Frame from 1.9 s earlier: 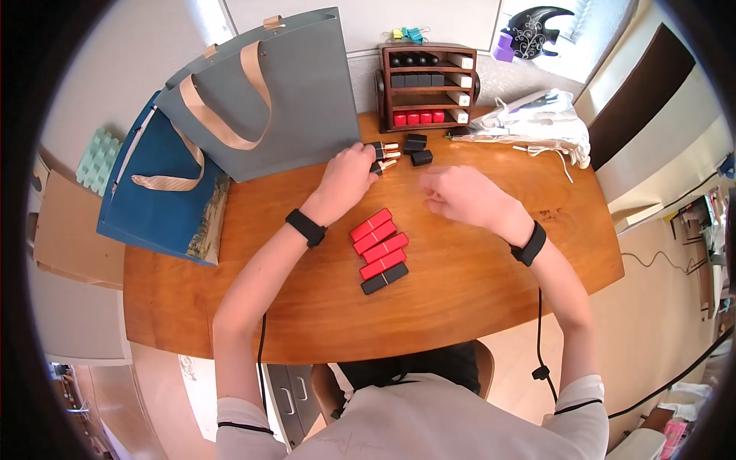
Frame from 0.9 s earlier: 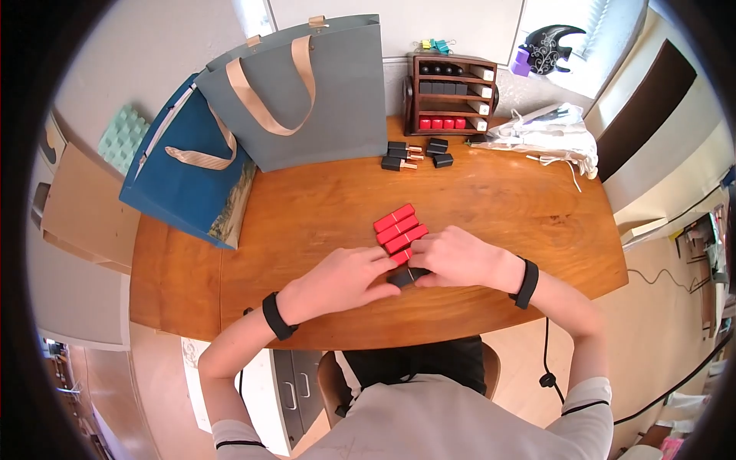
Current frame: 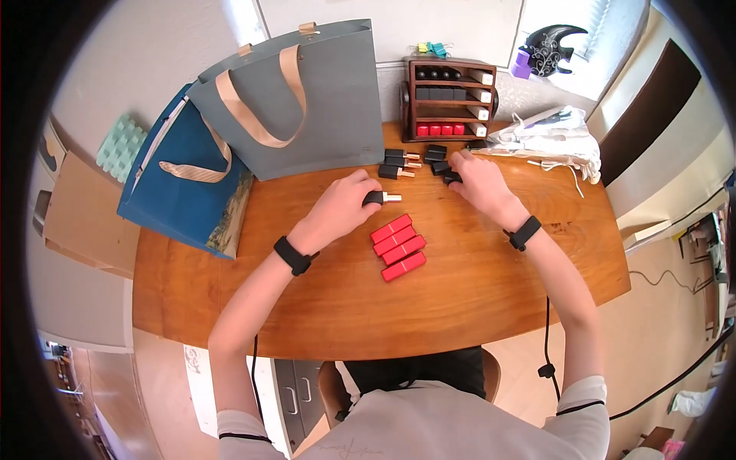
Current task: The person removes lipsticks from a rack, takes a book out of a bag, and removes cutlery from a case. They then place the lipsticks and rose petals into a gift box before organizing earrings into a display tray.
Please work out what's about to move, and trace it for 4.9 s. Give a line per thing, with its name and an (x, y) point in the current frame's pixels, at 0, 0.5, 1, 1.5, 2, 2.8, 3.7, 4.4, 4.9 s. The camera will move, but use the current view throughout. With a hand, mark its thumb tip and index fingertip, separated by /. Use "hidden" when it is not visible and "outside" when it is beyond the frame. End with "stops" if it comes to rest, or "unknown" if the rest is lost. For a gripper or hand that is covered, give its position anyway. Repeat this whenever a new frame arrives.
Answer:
black lipstick: (379, 198) (401, 177) (406, 168) (400, 171) stops
black lipstick cap: (452, 177) (440, 171) (434, 166) stops
red lipstick: (391, 228) (391, 228) (391, 228) (388, 233) (388, 227) (367, 201) (386, 186) stops
red lipstick: (403, 250) (403, 250) (403, 250) (403, 250) (403, 250) (403, 250) (399, 264) (403, 256) (401, 251)
left hand: (376, 206)/(376, 193) (394, 180)/(387, 170) (408, 191)/(394, 181) (376, 241)/(376, 231) (386, 236)/(382, 223) (372, 207)/(364, 199) (385, 262)/(378, 249) (401, 271)/(399, 242) (395, 265)/(393, 239)
right hand: (457, 184)/(457, 167) (449, 179)/(456, 173) (439, 197)/(440, 184) (399, 237)/(397, 229) (398, 230)/(398, 223) (451, 184)/(448, 166) (419, 266)/(419, 257) (409, 264)/(402, 234) (409, 260)/(415, 238)

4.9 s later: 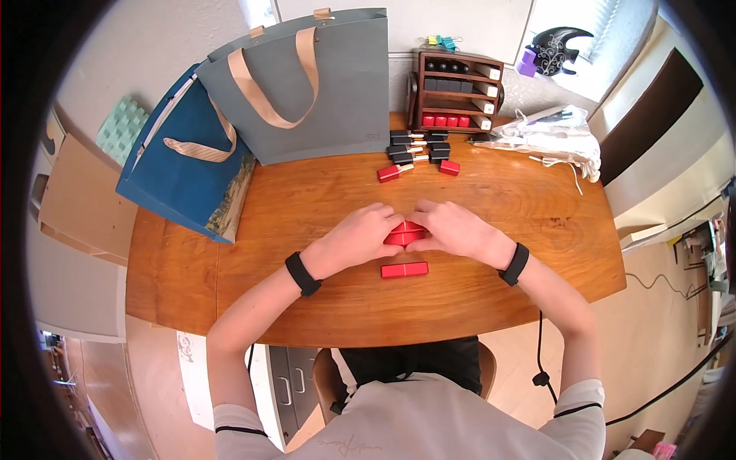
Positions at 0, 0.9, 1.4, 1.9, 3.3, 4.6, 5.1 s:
red lipstick: (404, 227) (402, 227) (396, 228) (389, 199) (402, 176) (405, 176) (384, 176)
red lipstick: (405, 238) (403, 238) (395, 240) (387, 210) (403, 188) (405, 186) (385, 187)
red lipstick: (404, 270) (404, 270) (404, 270) (404, 270) (387, 253) (409, 196) (388, 196)
red lipstick cap: (450, 167) (450, 167) (450, 167) (450, 167) (450, 167) (444, 169) (427, 166)
red lipstick cap: hidden hidden (419, 225) (434, 178) (443, 172) (428, 173) (411, 170)
red lipstick cap: hidden hidden (422, 236) (439, 189) (448, 183) (440, 183) (423, 180)
red lipstick cap: hidden hidden hidden hidden (410, 249) (441, 194) (423, 191)
left hand: (399, 251)/(397, 225) (396, 251)/(390, 230) (395, 250)/(393, 226) (386, 220)/(382, 194) (383, 259)/(379, 246) (410, 210)/(394, 161) (388, 209)/(373, 165)
right hand: (413, 247)/(419, 225) (417, 248)/(412, 225) (424, 247)/(416, 224) (438, 197)/(438, 176) (415, 262)/(420, 249) (439, 206)/(440, 161) (426, 201)/(428, 168)

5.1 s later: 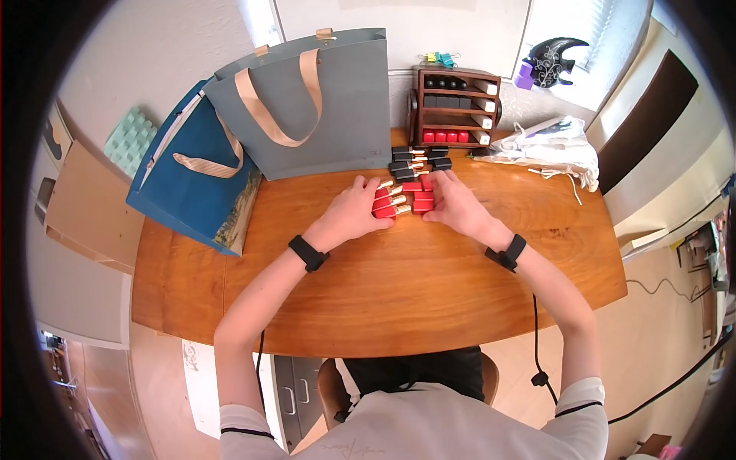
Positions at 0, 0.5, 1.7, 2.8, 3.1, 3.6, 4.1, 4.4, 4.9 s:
red lipstick: (381, 186) (363, 172) (343, 159) stops
red lipstick: (385, 192) (367, 179) (350, 164) stops
red lipstick: (386, 202) (368, 188) (347, 175) stops
red lipstick: (390, 212) (370, 196) (350, 185) stops
red lipstick cap: (423, 195) (405, 190) (399, 186) stops
red lipstick cap: (423, 206) (404, 201) (380, 203) (382, 188) (380, 189) (376, 190) (368, 194) stops
gray paper gift bag: (309, 108) (309, 108) (307, 108) (318, 92) (342, 138) (353, 223) (376, 292) (378, 278) (407, 265)
brown book-style cutlery case: hidden hidden hidden hidden (342, 86) (357, 224) (371, 310) hidden hidden
left hand: (390, 224)/(375, 181) (371, 208)/(357, 170) (348, 253)/(346, 241) (394, 227)/(399, 205) (317, 241)/(327, 221) (179, 249)/(180, 213) (274, 359)/(273, 335) (391, 366)/(430, 315) (460, 332)/(501, 275)
right hand: (427, 216)/(428, 184) (414, 212)/(425, 207) (343, 95)/(366, 56) (367, 86)/(381, 49) (425, 139)/(439, 100) (449, 231)/(455, 177) (450, 260)/(437, 211) (457, 244)/(434, 225) (518, 233)/(510, 231)

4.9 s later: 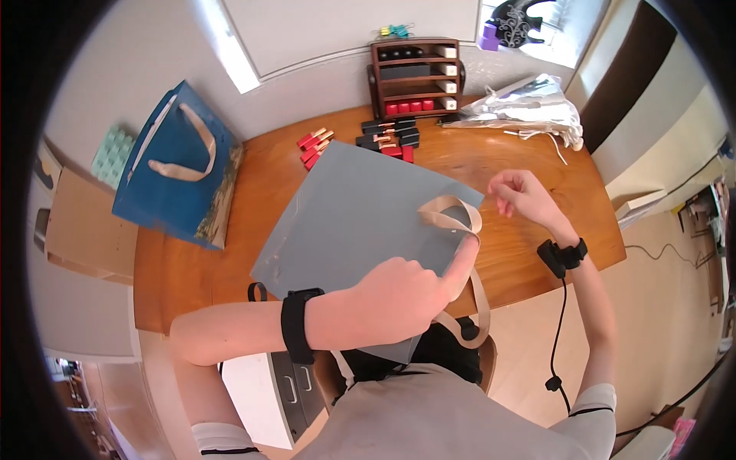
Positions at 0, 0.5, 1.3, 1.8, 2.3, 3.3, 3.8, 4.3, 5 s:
red lipstick: (313, 152) (313, 152) (313, 152) (313, 152) (313, 152) (313, 152) hidden hidden (295, 148)
red lipstick: (313, 162) (313, 162) (313, 162) (313, 162) (313, 162) (313, 162) (313, 162) (313, 162) (292, 154)
gray paper gift bag: (362, 236) (390, 237) (379, 238) (389, 234) (353, 238) (316, 220) (227, 126) (241, 91) (211, 101)
brown book-style cutlery case: hidden hidden hidden (500, 232) (474, 216) (486, 201) (487, 219) (451, 232) (447, 237)
left hand: (426, 304)/(465, 238) (424, 244)/(432, 195) (301, 225)/(293, 233) (299, 232)/(297, 230) (276, 238)/(274, 219) (260, 287)/(283, 254) (163, 204)/(174, 192) (178, 154)/(183, 137) (165, 163)/(167, 146)
right hand: (494, 196)/(486, 195) (464, 222)/(461, 227) (447, 224)/(442, 221) (455, 200)/(446, 188) (467, 189)/(457, 193) (547, 176)/(531, 183) (541, 193)/(528, 197) (492, 196)/(515, 216) (298, 174)/(300, 123)

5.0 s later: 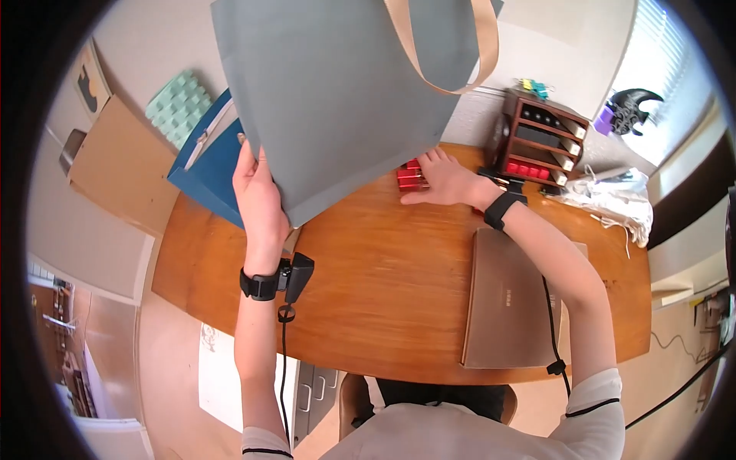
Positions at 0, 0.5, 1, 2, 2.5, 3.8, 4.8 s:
red lipstick: (409, 174) (421, 191) (438, 202) stops
red lipstick: (411, 183) (424, 200) (441, 212) stops
gray paper gift bag: (351, 92) (358, 92) (416, 93) (424, 94) (420, 102) stops
brown book-style cutlery case: (517, 299) (517, 299) (517, 299) (517, 299) (523, 296) (480, 311) (456, 305)
left hand: (265, 145)/(269, 122) (280, 135)/(291, 122) (339, 110)/(349, 103) (400, 142)/(392, 128) (395, 158)/(386, 142) (406, 285)/(422, 244) (375, 375)/(394, 301)
right hand: (404, 203)/(415, 145) (421, 215)/(411, 167) (476, 202)/(467, 156) (522, 235)/(518, 205) (560, 261)/(567, 240) (538, 326)/(558, 330) (517, 294)/(525, 298)

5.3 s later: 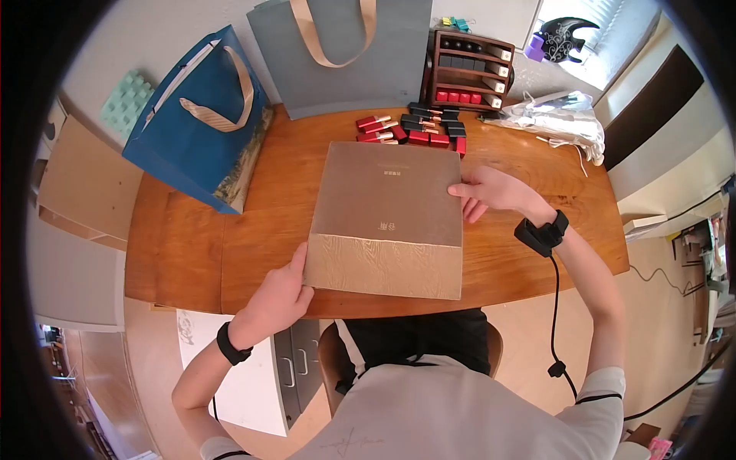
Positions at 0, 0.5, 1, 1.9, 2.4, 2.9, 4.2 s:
brown book-style cutlery case: (388, 219) (401, 213) (481, 223) (460, 227) stops
bunch of small dark-handled knives: hidden hidden hidden (381, 212) (356, 209) (360, 214) (363, 183)
left hand: (305, 289)/(302, 242) (324, 287)/(333, 235) (477, 235)/(516, 199) (335, 201)/(331, 184) (349, 231)/(343, 204) (352, 235)/(354, 211) (354, 189)/(354, 172)
right hand: (448, 187)/(454, 200) (464, 139)/(473, 149) (567, 106)/(541, 105) (567, 176)/(571, 173) (403, 218)/(376, 156) (375, 226)/(349, 185) (385, 189)/(375, 174)

